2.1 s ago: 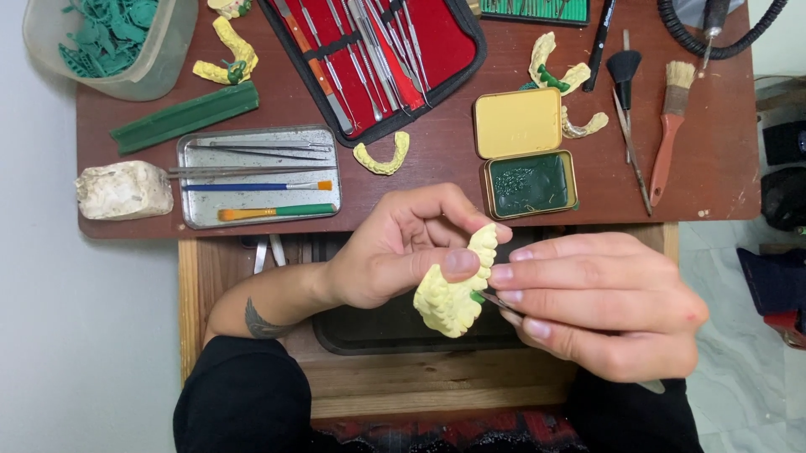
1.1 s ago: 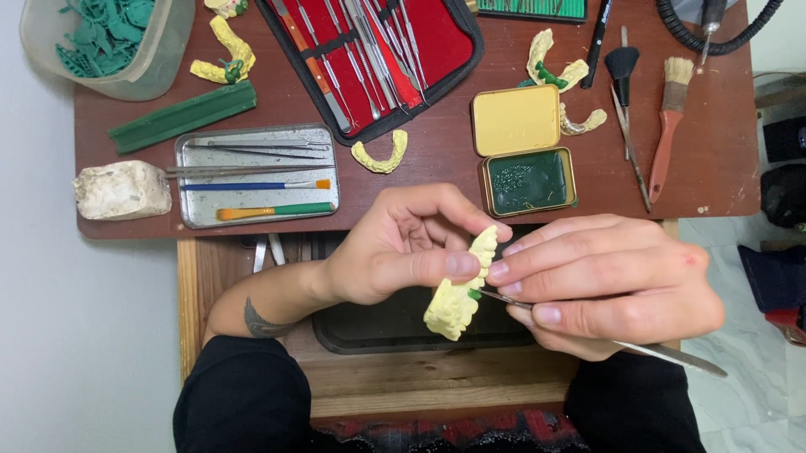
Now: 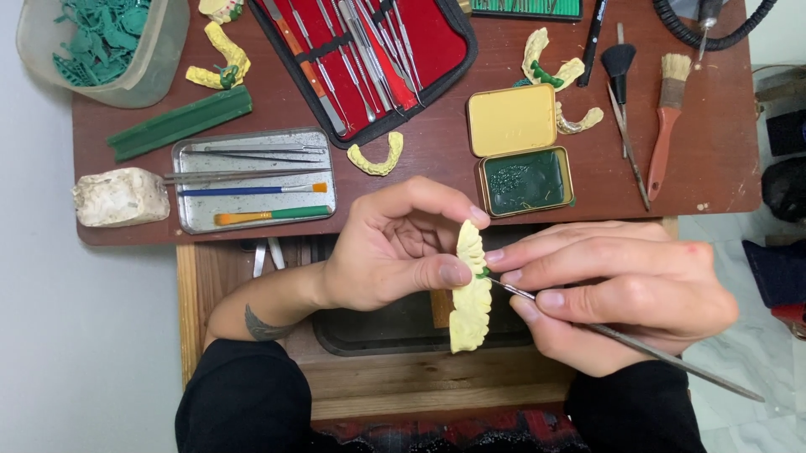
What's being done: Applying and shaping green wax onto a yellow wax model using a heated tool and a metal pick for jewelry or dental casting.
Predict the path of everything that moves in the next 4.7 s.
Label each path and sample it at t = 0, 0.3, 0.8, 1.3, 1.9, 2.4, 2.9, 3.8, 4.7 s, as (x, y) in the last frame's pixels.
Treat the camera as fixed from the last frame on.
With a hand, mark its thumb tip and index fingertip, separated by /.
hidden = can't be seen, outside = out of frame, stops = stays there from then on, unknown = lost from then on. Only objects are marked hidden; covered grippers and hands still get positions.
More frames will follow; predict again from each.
metal wax carving pick: (620, 337) (618, 344) (632, 338) (634, 335) (630, 341) (627, 346) (625, 352) (637, 343) (644, 336)
right hand: (504, 308)/(544, 304) (503, 303)/(547, 310) (514, 303)/(556, 310) (512, 301)/(553, 305) (508, 307)/(547, 309) (509, 299)/(548, 311) (513, 302)/(551, 312) (516, 299)/(559, 313) (523, 299)/(563, 306)

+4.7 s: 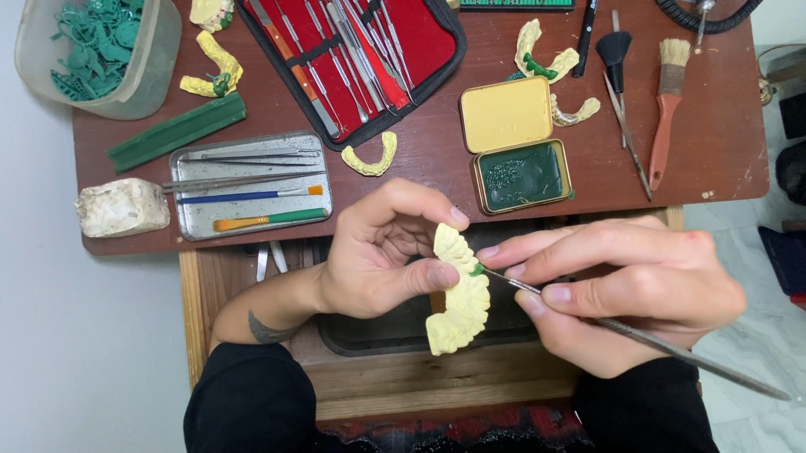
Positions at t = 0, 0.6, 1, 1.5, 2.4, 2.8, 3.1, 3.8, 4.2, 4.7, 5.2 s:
yellow dental arch model with green wax: (465, 292) (454, 282) (455, 283) (456, 282) (446, 289) (446, 292) (450, 295) (448, 302) (453, 297) (450, 306) (450, 306)
metal wax carving pick: (631, 333) (624, 343) (618, 344) (617, 345) (572, 358) (599, 347) (613, 345) (641, 330) (638, 337) (629, 321) (626, 319)
left hand: (456, 278)/(456, 221) (453, 260)/(475, 219) (455, 261)/(475, 221) (457, 264)/(475, 223) (458, 258)/(477, 235) (454, 261)/(478, 228) (451, 273)/(476, 224) (447, 286)/(469, 231) (449, 285)/(468, 231) (457, 291)/(475, 229) (457, 292)/(476, 234)
right hand: (510, 299)/(549, 305) (503, 309)/(538, 315) (500, 313)/(534, 315) (498, 313)/(535, 314) (507, 332)/(520, 310) (506, 311)/(536, 323) (507, 318)/(541, 322) (544, 305)/(584, 306) (535, 314)/(580, 317) (515, 318)/(546, 309) (519, 316)/(545, 309)

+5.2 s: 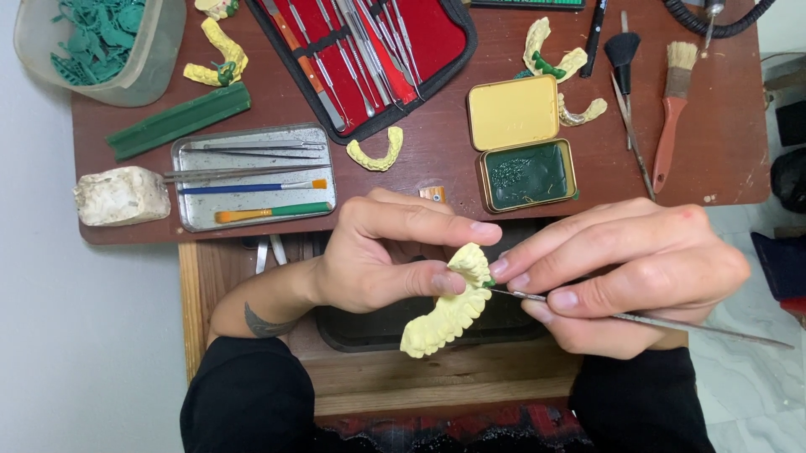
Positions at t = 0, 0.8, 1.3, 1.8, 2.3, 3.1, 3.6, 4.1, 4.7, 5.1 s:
yellow dental arch model with green wax: (458, 302) (456, 309) (457, 309) (457, 303) (457, 300) (456, 300) (455, 301) (482, 261) (469, 258) (468, 257)
metal wax carving pick: (637, 318) (640, 305) (637, 313) (631, 323) (615, 335) (631, 328) (628, 317) (634, 338) (583, 357) (577, 350)
left hand: (465, 288)/(486, 230) (466, 294)/(484, 238) (464, 295)/(485, 243) (467, 286)/(487, 233) (468, 279)/(487, 226) (467, 284)/(487, 231) (467, 285)/(484, 230) (474, 275)/(468, 240) (477, 288)/(448, 280) (472, 283)/(447, 280)
right hand: (528, 313)/(556, 307) (524, 311)/(568, 305) (531, 312)/(559, 308) (520, 313)/(555, 307) (518, 311)/(554, 316) (515, 310)/(547, 310) (532, 317)/(551, 310) (541, 291)/(588, 297) (487, 297)/(520, 306) (484, 293)/(517, 302)

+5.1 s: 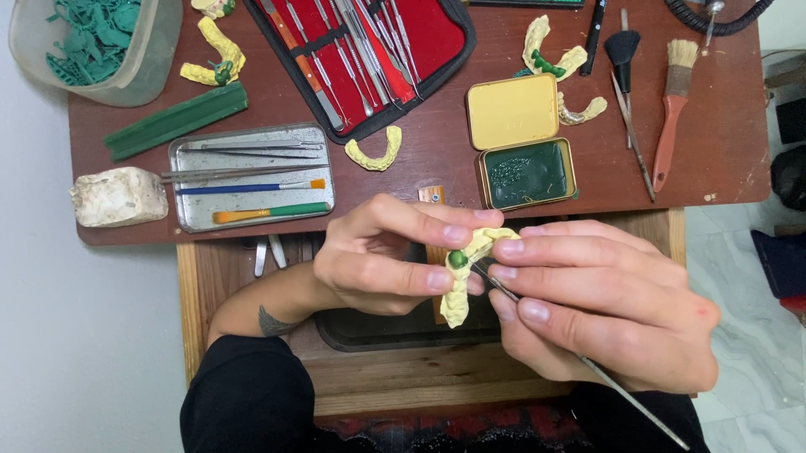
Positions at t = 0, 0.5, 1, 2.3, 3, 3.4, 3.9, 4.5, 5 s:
metal wax carving pick: (578, 355) (577, 356) (572, 359) (562, 349) (565, 347) (568, 347) (572, 344) (564, 342) (563, 338)

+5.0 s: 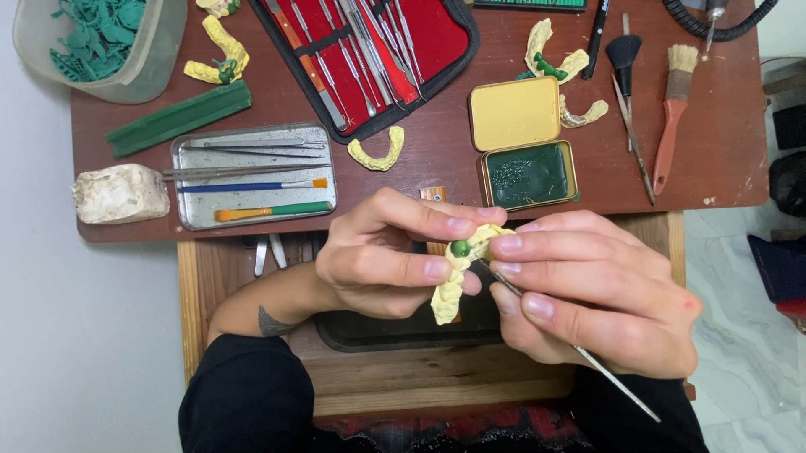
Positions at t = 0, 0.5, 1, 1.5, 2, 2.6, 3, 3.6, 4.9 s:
yellow dental arch model with green wax: (466, 255) (468, 254) (465, 254) (466, 252) (466, 254) (466, 254) (465, 257) (467, 274) (483, 292)
metal wax carving pick: (565, 338) (568, 342) (567, 333) (568, 340) (570, 340) (572, 338) (573, 336) (623, 335) (640, 344)
left hand: (476, 289)/(447, 272) (476, 287)/(446, 270) (476, 289)/(442, 271) (474, 286)/(443, 268) (476, 287)/(442, 270) (473, 288)/(443, 270) (473, 291)/(442, 273) (447, 285)/(425, 252) (469, 292)/(468, 255)
right hand: (487, 287)/(525, 303) (481, 282)/(520, 297) (491, 286)/(529, 298) (484, 281)/(518, 296) (492, 285)/(523, 299) (483, 282)/(520, 296) (491, 287)/(526, 299) (550, 309)/(601, 310) (509, 304)/(553, 303)

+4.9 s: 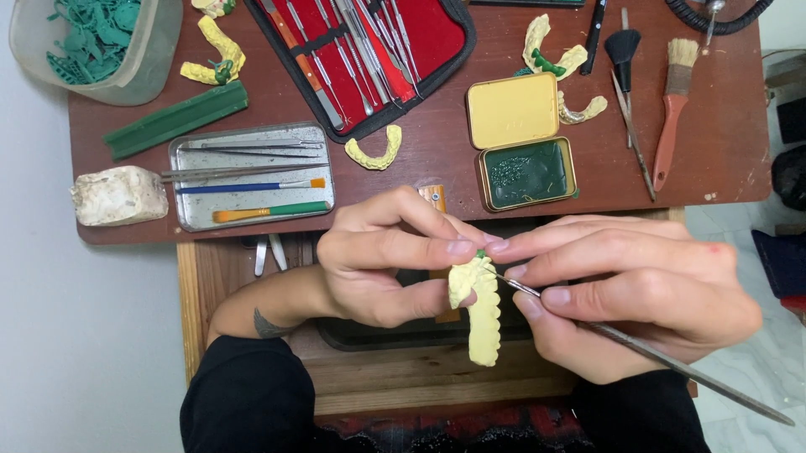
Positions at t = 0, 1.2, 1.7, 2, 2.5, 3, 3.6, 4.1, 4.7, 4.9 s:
yellow dental arch model with green wax: (479, 292) (446, 262) (443, 244) (461, 209) (459, 212) (466, 215) (467, 216) (469, 219) (438, 206) (441, 202)
metal wax carving pick: (636, 344) (634, 304) (535, 298) (549, 270) (606, 299) (606, 301) (607, 301) (610, 304) (599, 327) (595, 327)
left hand: (465, 291)/(463, 254) (459, 248)/(480, 206) (463, 211)/(479, 227) (443, 243)/(452, 157) (428, 242)/(455, 170) (438, 250)/(463, 180) (439, 249)/(468, 186) (442, 253)/(468, 187) (441, 265)/(419, 167) (438, 262)/(434, 170)
right hand: (505, 303)/(549, 302) (518, 300)/(551, 285) (488, 271)/(508, 281) (504, 225)/(533, 244) (490, 283)/(527, 277) (481, 286)/(519, 280) (480, 289)/(520, 280) (479, 288)/(523, 284) (490, 290)/(531, 293) (484, 287)/(522, 292)

